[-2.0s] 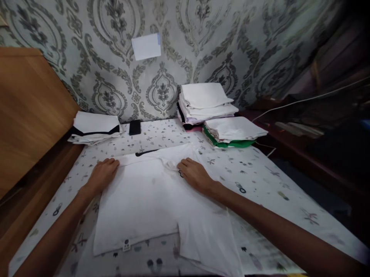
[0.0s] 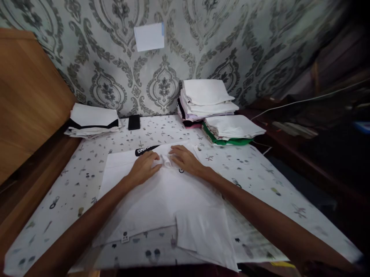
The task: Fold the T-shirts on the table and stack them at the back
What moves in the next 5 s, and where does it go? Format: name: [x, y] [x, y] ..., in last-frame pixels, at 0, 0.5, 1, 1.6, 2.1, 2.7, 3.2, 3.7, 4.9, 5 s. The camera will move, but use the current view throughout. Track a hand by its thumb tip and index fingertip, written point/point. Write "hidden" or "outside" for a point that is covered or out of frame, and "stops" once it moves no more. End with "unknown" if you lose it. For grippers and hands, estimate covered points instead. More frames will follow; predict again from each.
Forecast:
white T-shirt with black print: [162, 191] [163, 189] [164, 187] [157, 187] [160, 190] [160, 183] [157, 174] [155, 176] [163, 176] [163, 175]
left hand: [159, 163]/[158, 161] [160, 166]/[162, 168] [171, 160]/[168, 149] [121, 169]/[114, 158] [114, 239]/[120, 217] [108, 207]/[110, 207] [114, 187]/[113, 183] [113, 187]/[111, 184] [186, 150]/[183, 151] [186, 150]/[184, 151]
right hand: [172, 156]/[169, 153] [179, 160]/[175, 155] [176, 147]/[181, 140] [182, 150]/[182, 141] [249, 241]/[222, 228] [215, 195]/[215, 198] [200, 158]/[199, 162] [218, 182]/[213, 171] [222, 183]/[216, 170] [223, 184]/[216, 169]

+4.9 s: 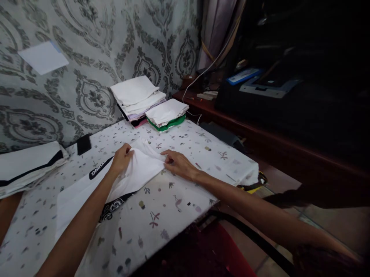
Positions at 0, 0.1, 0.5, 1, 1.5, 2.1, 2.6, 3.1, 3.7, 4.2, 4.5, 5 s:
left hand: [132, 151]/[131, 152] [133, 151]/[132, 152] [135, 153]/[136, 153] [126, 154]/[128, 157] [119, 170]/[121, 165] [135, 168]/[133, 158] [135, 145]/[141, 143] [140, 145]/[144, 147] [137, 150]/[142, 143] [138, 154]/[145, 156] [138, 154]/[143, 155] [131, 151]/[136, 145]
right hand: [166, 164]/[159, 155] [166, 164]/[159, 155] [167, 159]/[162, 153] [152, 160]/[144, 159] [137, 158]/[134, 159] [139, 156]/[138, 157] [149, 137]/[144, 137] [149, 139]/[142, 139] [146, 142]/[135, 138] [146, 143]/[138, 141] [141, 147]/[137, 141] [142, 150]/[137, 141]

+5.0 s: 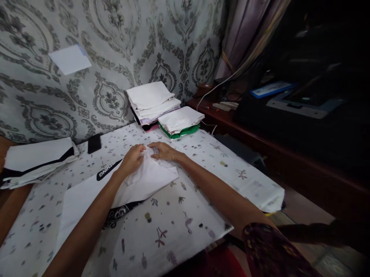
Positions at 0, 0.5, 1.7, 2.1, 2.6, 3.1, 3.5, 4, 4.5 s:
left hand: [140, 157]/[146, 151] [143, 172]/[147, 176] [142, 211]/[144, 202] [138, 184]/[137, 186] [135, 163]/[132, 164] [139, 164]/[139, 164] [139, 163]/[139, 163] [137, 161]/[139, 161] [137, 166]/[138, 160]
right hand: [151, 157]/[146, 146] [151, 156]/[147, 147] [150, 160]/[147, 149] [150, 160]/[147, 149] [150, 160]/[147, 148] [150, 159]/[147, 149] [160, 151]/[161, 157] [174, 175]/[173, 176] [147, 167]/[140, 164]

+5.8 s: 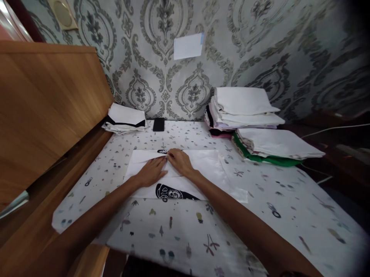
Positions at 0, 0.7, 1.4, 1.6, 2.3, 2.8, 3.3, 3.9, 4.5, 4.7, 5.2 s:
white T-shirt with black print: [176, 175] [176, 176] [176, 174] [176, 175] [175, 173] [175, 173] [188, 174] [195, 176] [193, 175] [196, 176] [191, 174]
left hand: [166, 171]/[167, 160] [143, 163]/[138, 152] [145, 161]/[141, 151] [139, 165]/[141, 162] [129, 156]/[130, 153] [135, 153]/[133, 151] [159, 142]/[159, 138] [178, 152]/[176, 149] [178, 150]/[179, 146] [177, 156]/[179, 153] [170, 151]/[173, 149]
right hand: [169, 156]/[167, 157] [168, 159]/[166, 162] [176, 157]/[176, 150] [175, 162]/[172, 155] [146, 191]/[146, 183] [127, 190]/[125, 189] [169, 187]/[167, 184] [185, 187]/[182, 187] [189, 191]/[186, 184] [186, 183]/[182, 180] [182, 153]/[180, 150]

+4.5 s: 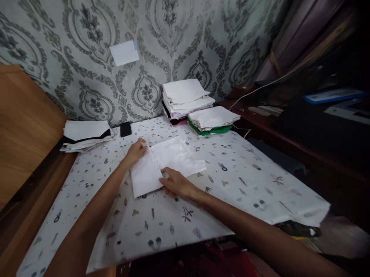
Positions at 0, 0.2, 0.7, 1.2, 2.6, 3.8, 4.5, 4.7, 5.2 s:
white T-shirt with black print: [164, 165] [166, 164] [163, 164] [161, 165] [163, 164] [176, 156] [181, 157] stops
left hand: [146, 148]/[147, 144] [146, 153]/[148, 150] [140, 151]/[143, 148] [136, 150]/[140, 149] [142, 160]/[141, 152] [173, 143]/[170, 138] [189, 150]/[184, 142] [191, 150]/[186, 140] [189, 155]/[188, 145]
right hand: [161, 179]/[158, 175] [156, 173]/[154, 172] [149, 149]/[148, 147] [146, 144]/[145, 146] [131, 205]/[133, 202] [182, 136]/[166, 138] [199, 134]/[182, 133] [199, 133]/[183, 134] [180, 142]/[174, 139]

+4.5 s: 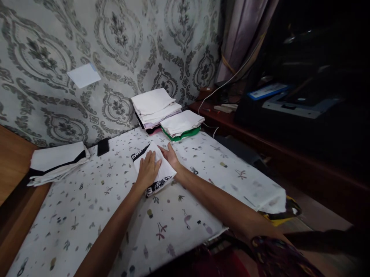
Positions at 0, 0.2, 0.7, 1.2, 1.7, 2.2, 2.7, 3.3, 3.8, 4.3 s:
white T-shirt with black print: [154, 168] [155, 167] [153, 169] [153, 169] [151, 170] [153, 171] [152, 170] [156, 170] [145, 174] [177, 117]
left hand: [159, 161]/[155, 152] [161, 160]/[157, 151] [161, 165]/[160, 154] [145, 151]/[144, 146] [167, 188]/[160, 169] [148, 196]/[145, 189] [145, 201]/[151, 199] [151, 186]/[148, 190] [133, 183]/[130, 179] [160, 121]/[156, 117]
right hand: [167, 142]/[152, 144] [168, 141]/[153, 144] [145, 156]/[144, 153] [145, 162]/[147, 154] [148, 152]/[149, 148] [143, 159]/[141, 156] [136, 163]/[135, 157] [146, 154]/[147, 151] [156, 156]/[157, 157] [195, 105]/[193, 107]

